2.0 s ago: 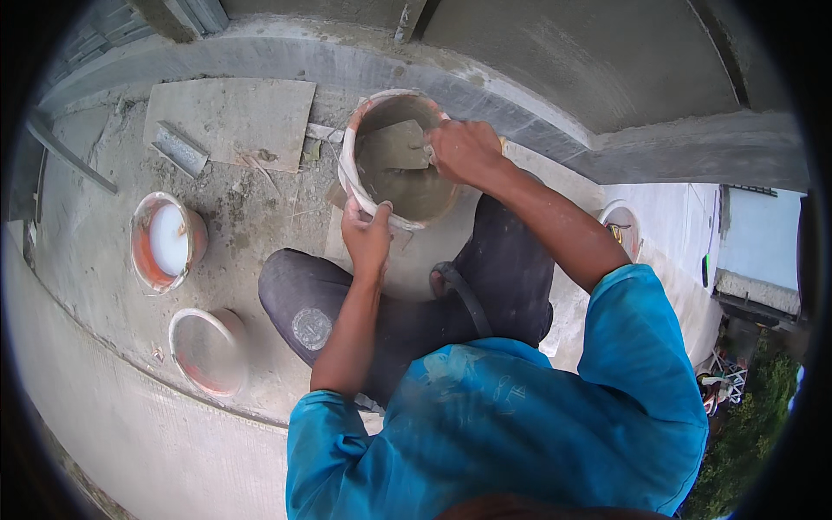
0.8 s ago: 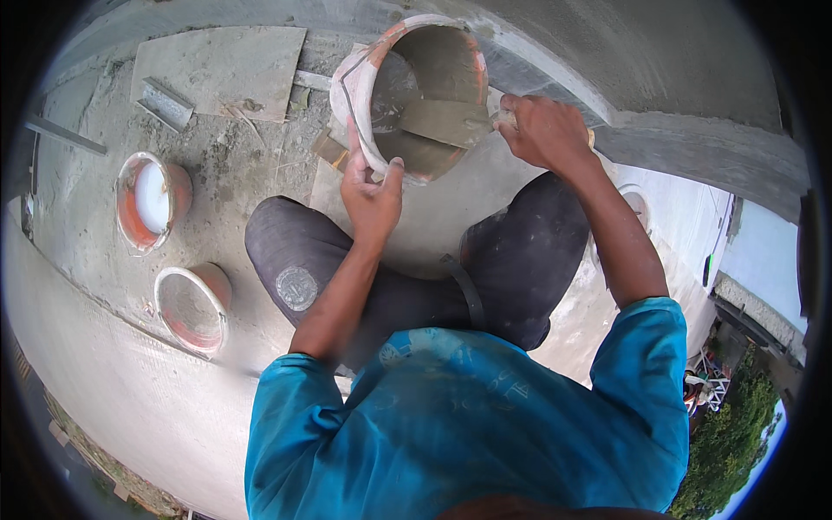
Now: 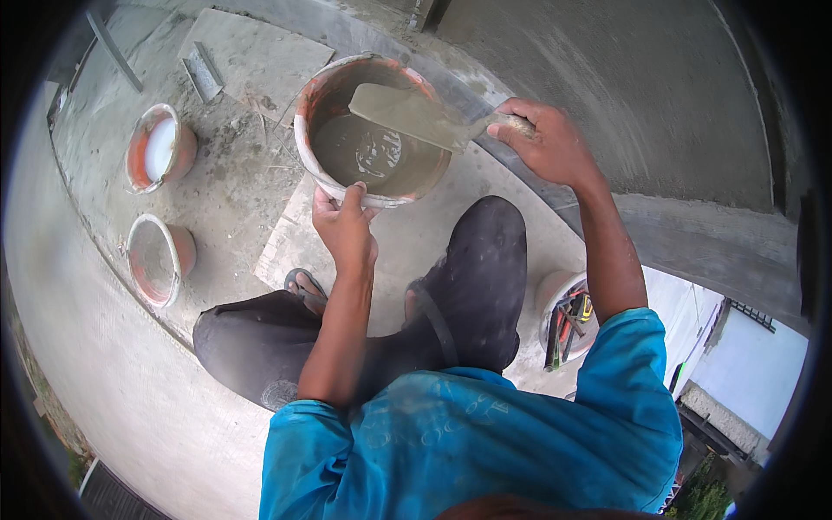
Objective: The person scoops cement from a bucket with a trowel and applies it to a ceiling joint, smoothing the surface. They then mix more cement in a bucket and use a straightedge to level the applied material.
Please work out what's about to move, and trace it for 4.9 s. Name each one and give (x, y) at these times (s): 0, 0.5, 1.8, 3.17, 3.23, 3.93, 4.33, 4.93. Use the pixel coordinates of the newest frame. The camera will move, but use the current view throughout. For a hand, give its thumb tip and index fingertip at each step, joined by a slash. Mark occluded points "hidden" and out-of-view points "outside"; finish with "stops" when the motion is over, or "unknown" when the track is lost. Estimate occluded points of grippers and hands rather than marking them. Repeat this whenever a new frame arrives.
orange bucket of grey cement: (374, 130) (389, 123) (405, 111) (441, 5) outside (361, 5) outside hidden
wooden-handled trowel: (422, 120) (488, 65) (489, 88) (527, 121) (525, 128) (545, 1) hidden hidden
left hand: (359, 183)/(346, 169) (376, 176)/(358, 156) (381, 172)/(365, 145) (380, 191)/(329, 99) (400, 186)/(337, 85) (291, 116)/(274, 106) (160, 57)/(178, 36) unknown
right hand: (493, 126)/(501, 117) (553, 88)/(563, 71) (561, 103)/(566, 85) (655, 178)/(657, 143) (613, 156)/(618, 126) (681, 51)/(664, 49) unknown

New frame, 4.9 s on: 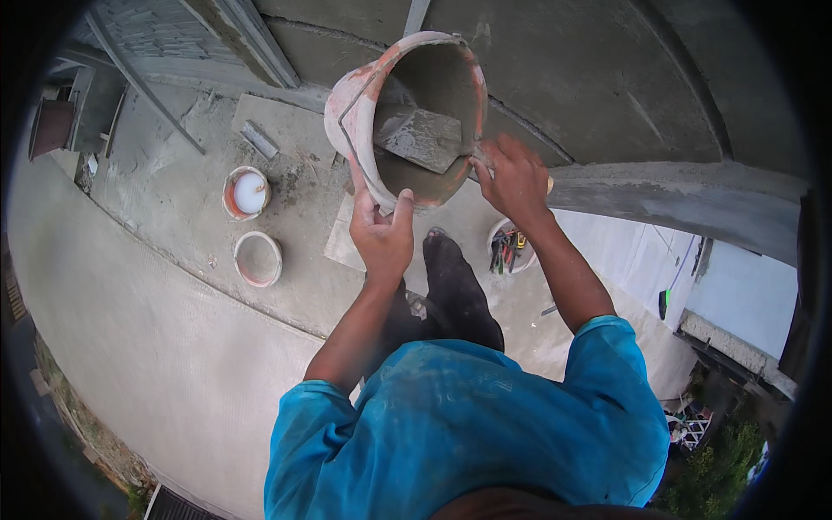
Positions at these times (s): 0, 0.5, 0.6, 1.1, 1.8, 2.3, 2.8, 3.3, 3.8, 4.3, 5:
orange bucket of grey cement: (408, 120) (391, 94) (390, 93) (427, 70) (418, 35) (419, 67) (470, 28) (426, 33) (483, 17) outside (455, 22)
wooden-handled trowel: (434, 142) (531, 31) outside (520, 82) (544, 9) hidden (493, 82) hidden (568, 55) (543, 19) hidden
left hand: (402, 195)/(378, 168) (363, 164)/(349, 153) (363, 165)/(349, 153) (403, 157)/(382, 127) (377, 131)/(355, 113) (383, 150)/(363, 126) (471, 156)/(436, 109) (375, 134)/(352, 113) (451, 114)/(417, 76) (471, 94)/(435, 68) (410, 115)/(377, 85)
right hand: (476, 163)/(484, 145) (630, 68)/(622, 52) (650, 29)/(633, 30) (612, 97)/(613, 73) (664, 80)/(662, 52) unknown

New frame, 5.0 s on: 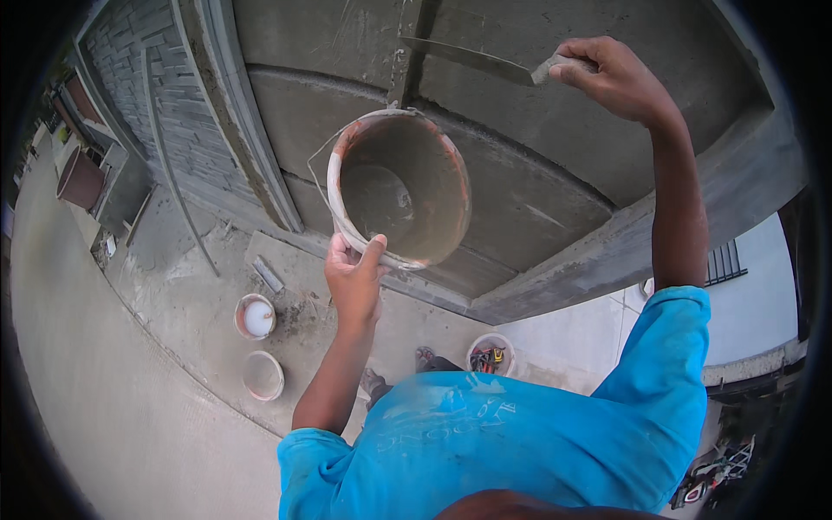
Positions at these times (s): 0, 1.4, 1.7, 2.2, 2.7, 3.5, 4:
orange bucket of grey cement: (399, 188) (409, 189) (426, 171) (431, 143) (411, 169) (389, 246) (361, 311)
wooden-handled trowel: (491, 64) (509, 29) (446, 203) (448, 153) outside (430, 260) (372, 303)
left hand: (380, 235)/(367, 222) (388, 233)/(376, 222) (424, 234)/(409, 211) (409, 205)/(394, 197) (384, 224)/(372, 216) (376, 282)/(369, 271) (346, 345)/(340, 337)
right hand: (555, 70)/(560, 67) (578, 36)/(585, 32) (501, 201)/(508, 185) (521, 173)/(529, 156) outside (442, 274)/(437, 251) (430, 326)/(434, 324)

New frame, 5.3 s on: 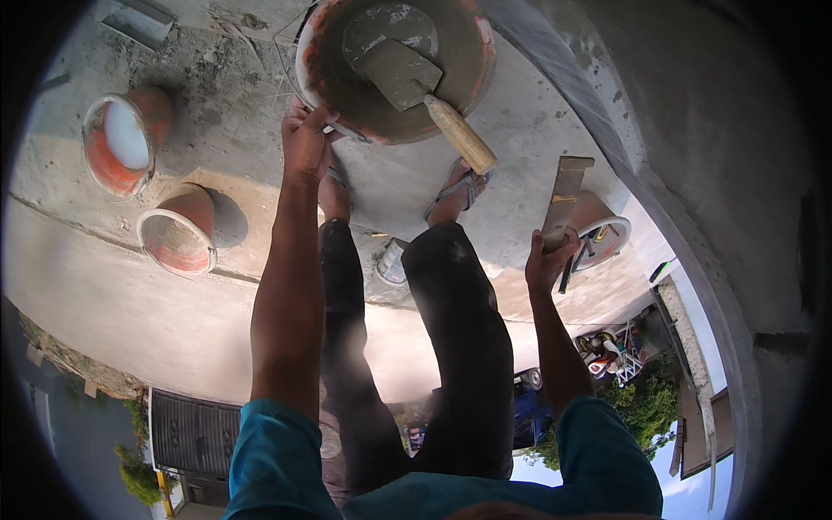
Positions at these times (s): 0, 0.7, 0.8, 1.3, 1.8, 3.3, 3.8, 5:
orange bucket of grey cement: (395, 62) (421, 62) stops
orange bucket of milky water: (125, 140) (125, 140) (125, 140) (125, 167) (151, 151) (257, 114) stops
notched straightedge with yellow bands: (564, 204) (489, 219) (416, 212) (153, 131) (206, 119) (493, 112) (444, 189) (220, 314)
left hand: (329, 111)/(326, 92) (168, 173)/(167, 188) (136, 188)/(134, 211) (92, 193)/(97, 187) (117, 197)/(138, 204) (460, 88)/(433, 78) (409, 170)/(400, 146) (149, 287)/(149, 257)
right hand: (533, 232)/(567, 226) (510, 250)/(519, 226) (466, 259)/(474, 227) (149, 131)/(153, 119) (208, 133)/(217, 109) (577, 180)/(559, 168) (404, 142)/(400, 119) (150, 274)/(153, 268)

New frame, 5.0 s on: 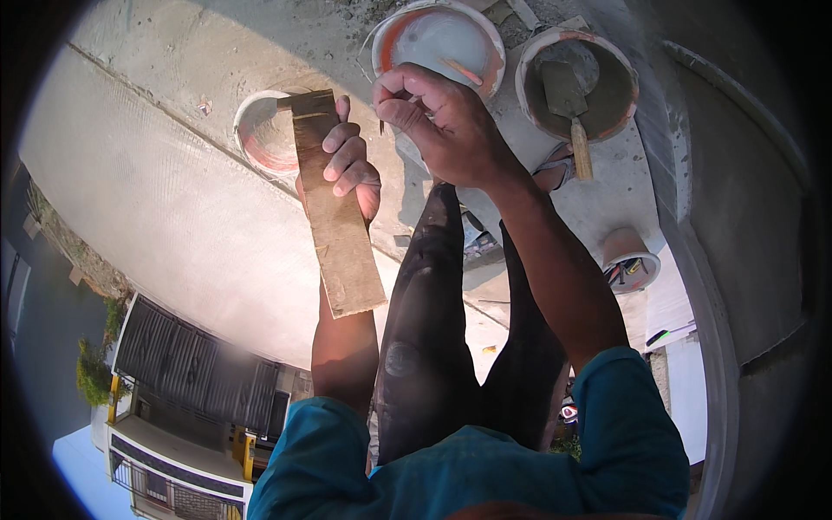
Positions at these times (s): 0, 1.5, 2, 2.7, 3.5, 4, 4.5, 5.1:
notched straightedge with yellow bands: (331, 204) (655, 137) (672, 112) (671, 106) (702, 131) (716, 148) (743, 184) (768, 236)
left hand: (310, 133)/(341, 103) (650, 114)/(636, 97) (652, 59)/(645, 66) (655, 52)/(648, 58) (701, 95)/(690, 82) (720, 113)/(712, 110) (751, 147)/(746, 153) (792, 211)/(785, 208)
right hand: (381, 108)/(377, 107) (674, 189)/(675, 182) (683, 150)/(685, 145) (681, 149)/(681, 144) (706, 183)/(705, 176) (716, 196)/(715, 189) (735, 229)/(735, 221) (755, 273)/(754, 260)

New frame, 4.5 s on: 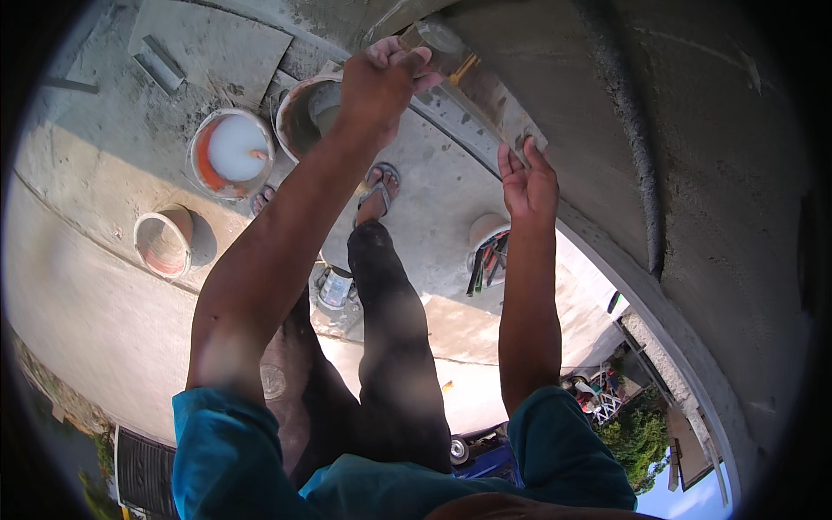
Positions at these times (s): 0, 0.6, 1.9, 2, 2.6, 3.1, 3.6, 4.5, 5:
wooden-handled trowel: (333, 145) (333, 145) (333, 145) (333, 145) (333, 145) (337, 146) (348, 141) (382, 245) outside
notched straightedge with yellow bands: (481, 88) (517, 104) (558, 119) (551, 136) (307, 181) (307, 180) (312, 179) (467, 243) (720, 380)
left hand: (427, 49)/(421, 59) (465, 44)/(451, 54) (520, 74)/(496, 67) (513, 105)/(489, 92) (304, 184)/(296, 167) (306, 158)/(302, 154) (316, 154)/(311, 152) (414, 259)/(402, 237) unknown
right hand: (527, 139)/(534, 132) (565, 159)/(571, 150) (605, 197)/(606, 181) (600, 215)/(602, 194) (364, 199)/(390, 178) (348, 192)/(365, 174) (349, 182)/(366, 162) (514, 299)/(515, 282) (695, 382)/(708, 334)

